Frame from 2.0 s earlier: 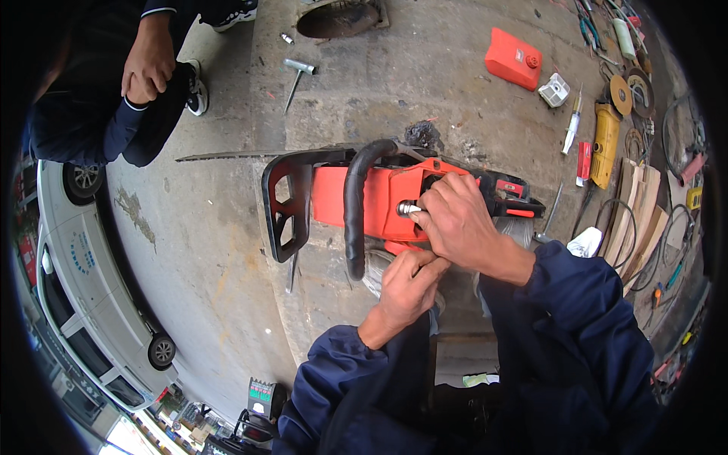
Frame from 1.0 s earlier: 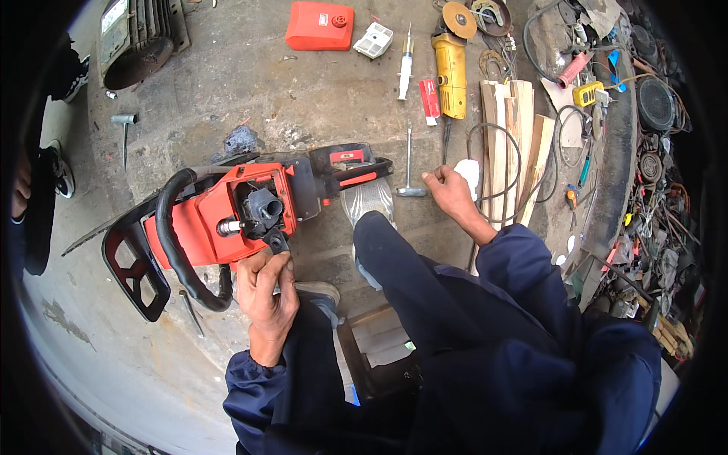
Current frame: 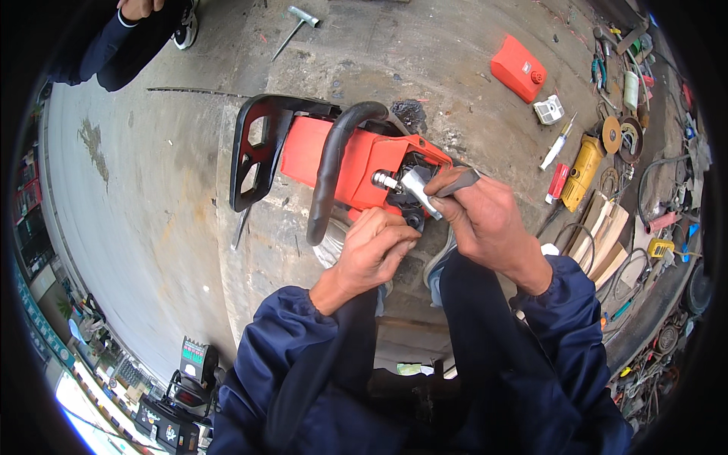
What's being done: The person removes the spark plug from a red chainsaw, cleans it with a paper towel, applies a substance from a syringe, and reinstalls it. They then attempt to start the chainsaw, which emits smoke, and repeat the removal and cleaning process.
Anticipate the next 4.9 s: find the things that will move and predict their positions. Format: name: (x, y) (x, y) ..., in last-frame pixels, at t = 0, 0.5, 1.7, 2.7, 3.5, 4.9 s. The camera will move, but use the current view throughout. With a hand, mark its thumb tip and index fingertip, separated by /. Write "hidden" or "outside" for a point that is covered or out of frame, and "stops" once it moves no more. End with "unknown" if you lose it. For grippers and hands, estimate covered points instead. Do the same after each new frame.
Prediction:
red chainsaw: (370, 165) (363, 164) (347, 159) (361, 159) (369, 163) (370, 160)
T-shaped spark plug wrench: (432, 191) (414, 195) (383, 216) (386, 190) (517, 202) hidden
black spark plug cap: (414, 221) (413, 216) hidden hidden (407, 205) (393, 184)
left hand: (408, 243)/(413, 234) (412, 243)/(416, 234) (398, 253)/(396, 240) (358, 159)/(337, 157) stops
right hand: (439, 203)/(438, 193) (430, 209)/(423, 195) (343, 199)/(349, 184) (384, 79)/(376, 115) (507, 132)/(502, 158) (408, 198)/(420, 184)

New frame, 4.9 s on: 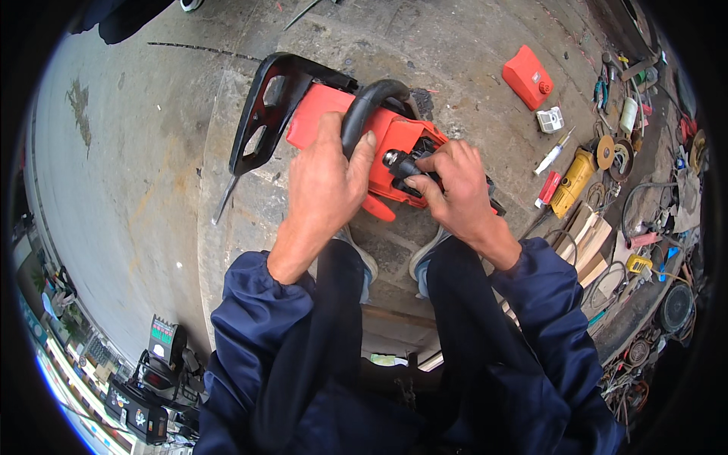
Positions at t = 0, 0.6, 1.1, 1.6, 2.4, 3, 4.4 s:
left hand: (370, 137)/(347, 131) (372, 137)/(348, 132) (374, 136)/(350, 135) (364, 133)/(348, 130) (356, 117)/(338, 115) (360, 119)/(341, 114) (388, 137)/(371, 155)
right hand: (414, 183)/(428, 170) (420, 176)/(434, 159) (416, 171)/(434, 154) (483, 190)/(486, 193) (452, 167)/(457, 159) (466, 189)/(465, 180) (356, 248)/(370, 245)

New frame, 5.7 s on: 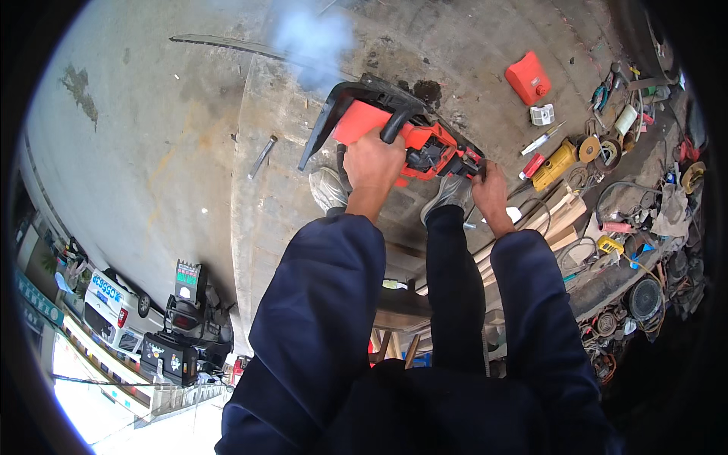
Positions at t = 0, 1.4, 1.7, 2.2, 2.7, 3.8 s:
right hand: (479, 175)/(480, 163) (463, 179)/(464, 165) (462, 172)/(464, 158) stops

